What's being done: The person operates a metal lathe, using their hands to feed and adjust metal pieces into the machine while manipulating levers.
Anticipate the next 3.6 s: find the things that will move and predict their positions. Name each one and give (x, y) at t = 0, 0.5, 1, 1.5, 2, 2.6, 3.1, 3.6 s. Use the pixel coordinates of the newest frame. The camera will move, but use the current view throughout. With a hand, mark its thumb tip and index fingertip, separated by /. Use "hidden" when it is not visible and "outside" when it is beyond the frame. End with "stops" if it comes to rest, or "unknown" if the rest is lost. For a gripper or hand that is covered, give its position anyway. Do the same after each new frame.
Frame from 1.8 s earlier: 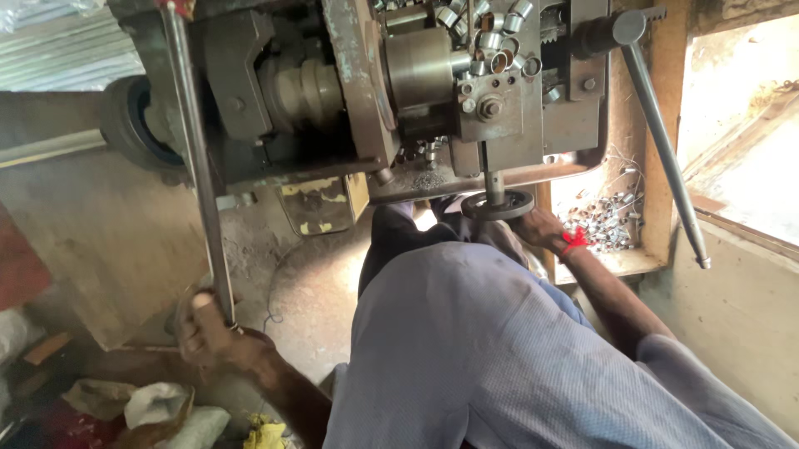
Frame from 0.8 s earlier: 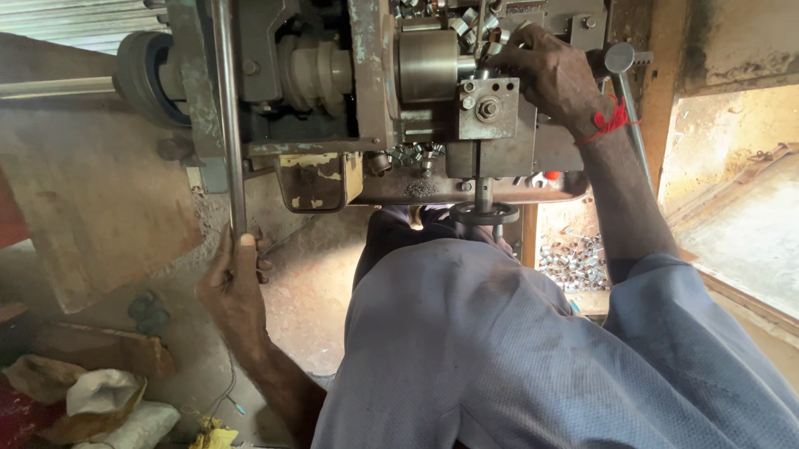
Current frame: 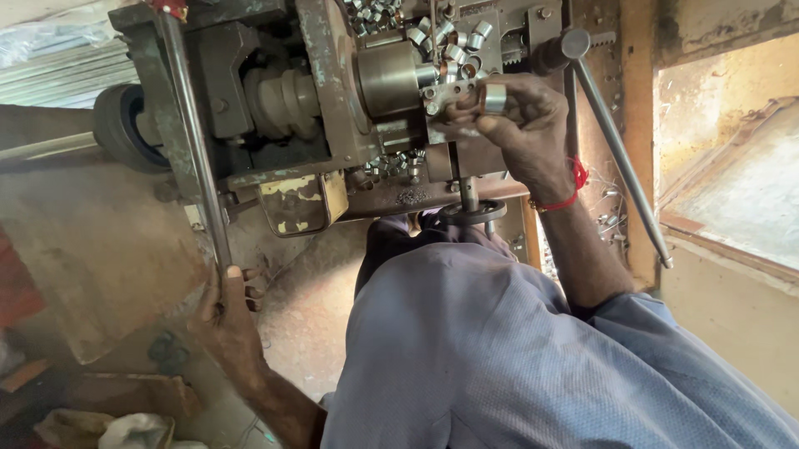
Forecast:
long steel lever: (196, 143) (198, 143) (187, 142) (200, 144) (211, 129) (214, 131) (214, 138) (211, 142)
shiny metal ring: (493, 97) (478, 105) (526, 136) hidden hidden hidden hidden hidden
bunch of cut metal rings: (452, 45) (452, 45) (452, 45) (464, 48) (458, 28) (446, 16) (429, 8) (423, 6)
left hand: (233, 271)/(222, 255) (234, 269)/(223, 251) (228, 271)/(217, 251) (239, 274)/(223, 254) (253, 267)/(229, 251) stops
right hand: (481, 119)/(483, 86) (469, 125)/(471, 88) (503, 134)/(520, 123) (487, 93)/(508, 23) (483, 52)/outside (465, 44)/(473, 4) (469, 30)/(460, 13) (464, 29)/(443, 6)

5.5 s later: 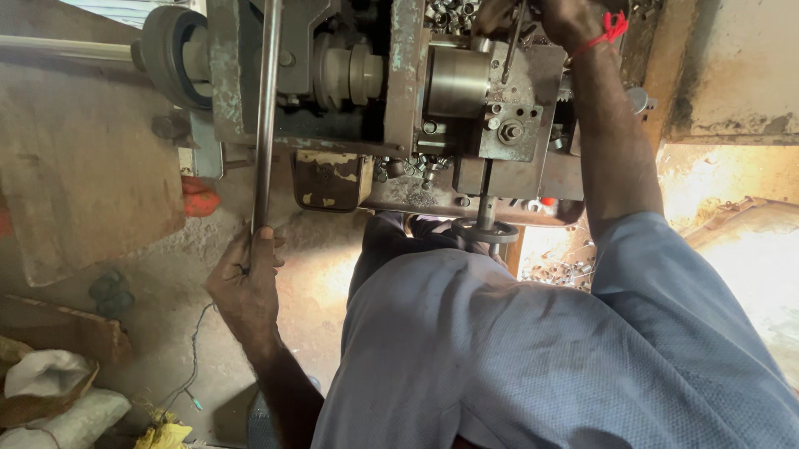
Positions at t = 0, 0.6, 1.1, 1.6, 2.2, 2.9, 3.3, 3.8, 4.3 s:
long steel lever: (266, 94) (243, 99) (249, 97) (251, 97) (251, 103) (247, 102) (261, 106) (265, 122) (290, 137)
left hand: (267, 230)/(259, 217) (250, 244)/(256, 240) (252, 233)/(264, 243) (256, 233)/(265, 240) (254, 236)/(264, 241) (249, 236)/(261, 240) (257, 235)/(259, 228) (274, 237)/(273, 227) (304, 256)/(300, 232)

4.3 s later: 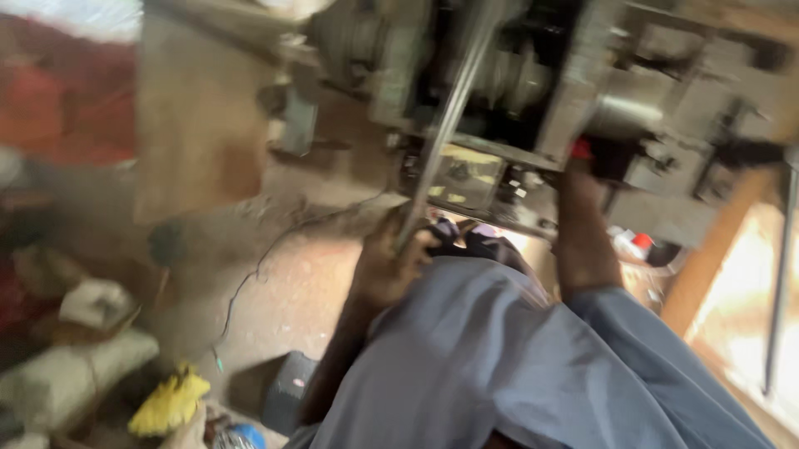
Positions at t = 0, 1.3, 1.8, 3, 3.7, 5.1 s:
long steel lever: (449, 112) (514, 94) (514, 100) (360, 61) (351, 80) (409, 92)
black handwheel: hidden hidden hidden (560, 244) (564, 267) (566, 274)
left hand: (425, 233)/(422, 207) (466, 259)/(470, 215) (469, 250)/(471, 211) (230, 184)/(239, 170) (215, 162)/(223, 161) (348, 197)/(328, 180)
right hand: (547, 153)/(559, 131) (574, 252)/(583, 241) (591, 269)/(609, 272) (548, 257)/(552, 258) (538, 278)/(543, 276) (534, 270)/(541, 264)

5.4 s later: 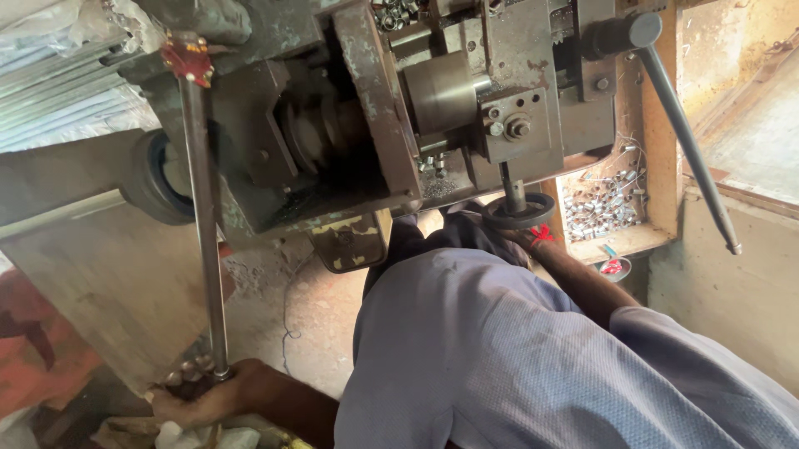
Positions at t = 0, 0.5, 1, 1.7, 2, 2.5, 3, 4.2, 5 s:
long steel lever: (207, 228) (202, 235) (191, 235) stops
left hand: (151, 402)/(168, 380) (151, 398)/(149, 388) (131, 402)/(152, 385) (156, 389)/(140, 387) (139, 407)/(145, 384) (139, 407)/(150, 385) (137, 404)/(150, 386) (182, 360)/(135, 400) (174, 373)/(143, 400)
right hand: (481, 217)/(488, 202) (484, 223)/(487, 214) (531, 220)/(527, 219) (497, 227)/(494, 225) (543, 210)/(524, 231) (575, 201)/(540, 231) (567, 199)/(540, 232) (511, 235)/(506, 230) (575, 201)/(543, 234)

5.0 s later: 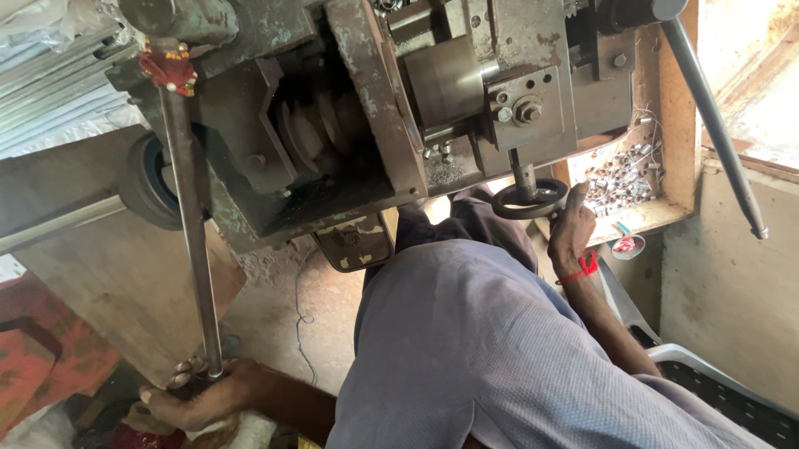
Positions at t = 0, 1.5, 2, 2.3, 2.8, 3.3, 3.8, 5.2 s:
right hand: (587, 186)/(552, 220) (510, 220)/(506, 212) (541, 206)/(526, 220) (583, 188)/(550, 217) (539, 202)/(530, 218) (518, 227)/(509, 218) (515, 221)/(512, 217) (512, 208)/(506, 210)

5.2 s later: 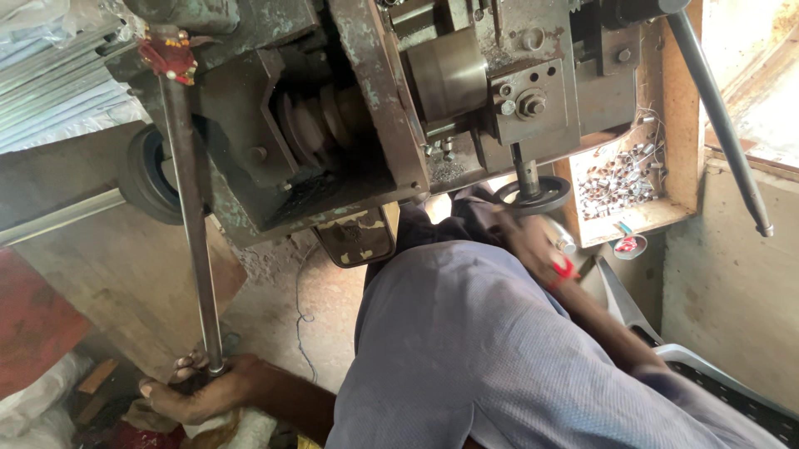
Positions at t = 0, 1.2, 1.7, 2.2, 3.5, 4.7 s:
left hand: (180, 362)/(152, 389) (167, 376)/(139, 396) (181, 362)/(151, 393) (177, 370)/(147, 396) (149, 399)/(131, 389) (175, 366)/(148, 389)
right hand: (511, 206)/(505, 208) (513, 219)/(508, 211) (585, 184)/(553, 212) (537, 205)/(527, 220) (509, 218)/(505, 217) (536, 204)/(533, 203)

